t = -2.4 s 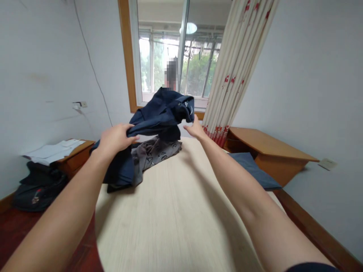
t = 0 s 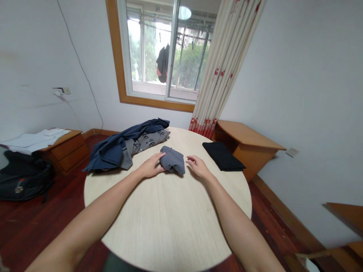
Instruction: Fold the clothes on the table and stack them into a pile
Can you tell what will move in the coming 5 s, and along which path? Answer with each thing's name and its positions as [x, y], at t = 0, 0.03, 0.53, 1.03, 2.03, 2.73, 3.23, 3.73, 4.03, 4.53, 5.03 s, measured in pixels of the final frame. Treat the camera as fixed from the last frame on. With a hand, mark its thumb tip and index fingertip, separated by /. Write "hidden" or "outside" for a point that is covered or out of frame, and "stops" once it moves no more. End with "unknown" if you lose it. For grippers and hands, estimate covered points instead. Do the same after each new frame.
gray-blue shorts with white trim: [173, 160] [173, 160] [172, 163] [171, 178] [170, 188] [175, 166] [175, 167] [174, 168] [174, 169] [174, 172] [174, 173]
right hand: [187, 161]/[185, 159] [187, 163]/[185, 158] [177, 164]/[175, 166] [187, 160]/[189, 162] [191, 176]/[178, 170] [188, 160]/[191, 164] [187, 162]/[187, 157] [188, 162]/[187, 161] [191, 162]/[190, 161] [182, 172]/[179, 168] [183, 173]/[180, 170]

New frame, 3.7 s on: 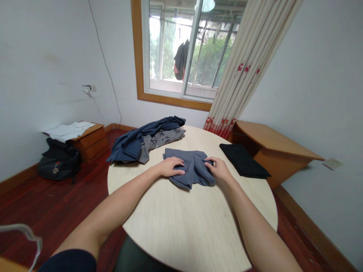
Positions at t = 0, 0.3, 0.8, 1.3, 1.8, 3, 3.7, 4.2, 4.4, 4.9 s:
gray-blue shorts with white trim: [190, 167] [190, 168] [190, 172] [190, 172] [189, 175] [200, 164] [195, 172] [194, 172] [196, 168] [173, 131]
left hand: [184, 174]/[185, 167] [184, 172]/[184, 167] [182, 168]/[181, 169] [178, 154]/[179, 156] [187, 162]/[190, 160] [179, 153]/[180, 149] [177, 168]/[176, 158] [175, 171]/[177, 164] [175, 161]/[177, 157] [146, 110]/[147, 104]
right hand: [205, 163]/[203, 161] [210, 163]/[208, 162] [198, 173]/[195, 167] [199, 174]/[195, 170] [189, 173]/[189, 173] [219, 148]/[219, 155] [223, 150]/[228, 147] [219, 157]/[223, 142] [223, 160]/[231, 142] [210, 117]/[222, 102]

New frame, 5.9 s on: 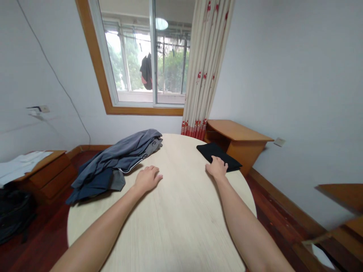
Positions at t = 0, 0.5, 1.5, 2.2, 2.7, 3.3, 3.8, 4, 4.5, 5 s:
black garment with gray stripes: [219, 156] [217, 160] [171, 184] [184, 188] [173, 198] [174, 190] [167, 184] stops
left hand: [162, 175]/[160, 172] [159, 192]/[152, 174] [158, 179]/[157, 169] [149, 165]/[151, 159] [162, 181]/[160, 168] [150, 164]/[150, 167] [150, 165]/[151, 164] [168, 184]/[169, 176] [168, 185]/[168, 183] [165, 184]/[164, 183]
right hand: [208, 166]/[212, 158] [212, 164]/[214, 161] [180, 180]/[180, 177] [173, 183]/[167, 177] [180, 176]/[179, 171] [191, 165]/[190, 160] [190, 168]/[189, 161] [181, 172]/[179, 164] [189, 162]/[189, 157] [196, 158]/[198, 156]

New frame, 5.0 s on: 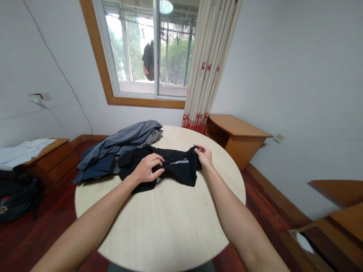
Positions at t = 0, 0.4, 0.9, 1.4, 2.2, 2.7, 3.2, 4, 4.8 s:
black garment with gray stripes: [163, 165] [163, 163] [162, 165] [162, 166] [172, 176] [171, 177] [172, 176] [170, 180] [169, 181]
left hand: [163, 169]/[162, 168] [171, 184]/[172, 179] [176, 186]/[178, 168] [174, 186]/[175, 181] [162, 170]/[164, 165] [158, 161]/[158, 169] [158, 163]/[157, 171] [163, 169]/[168, 165] [157, 166]/[164, 162]
right hand: [194, 148]/[196, 146] [192, 149]/[193, 147] [191, 151]/[191, 148] [190, 151]/[190, 149] [186, 160]/[185, 155] [179, 167]/[180, 168] [186, 162]/[186, 157] [179, 173]/[173, 168] [174, 167]/[174, 164]

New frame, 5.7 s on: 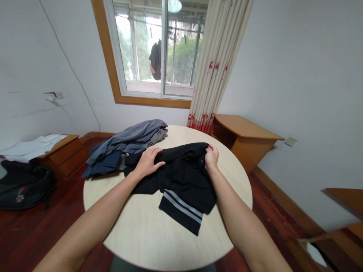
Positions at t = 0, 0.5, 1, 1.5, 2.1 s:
black garment with gray stripes: [178, 175] [180, 177] [180, 179] [179, 181] [176, 188]
left hand: [164, 162]/[163, 150] [163, 174]/[161, 157] [163, 171]/[162, 161] [162, 164]/[166, 162] [171, 177]/[173, 154]
right hand: [204, 145]/[204, 143] [189, 160]/[192, 154] [190, 179]/[188, 158] [190, 176]/[189, 171] [177, 164]/[180, 159]

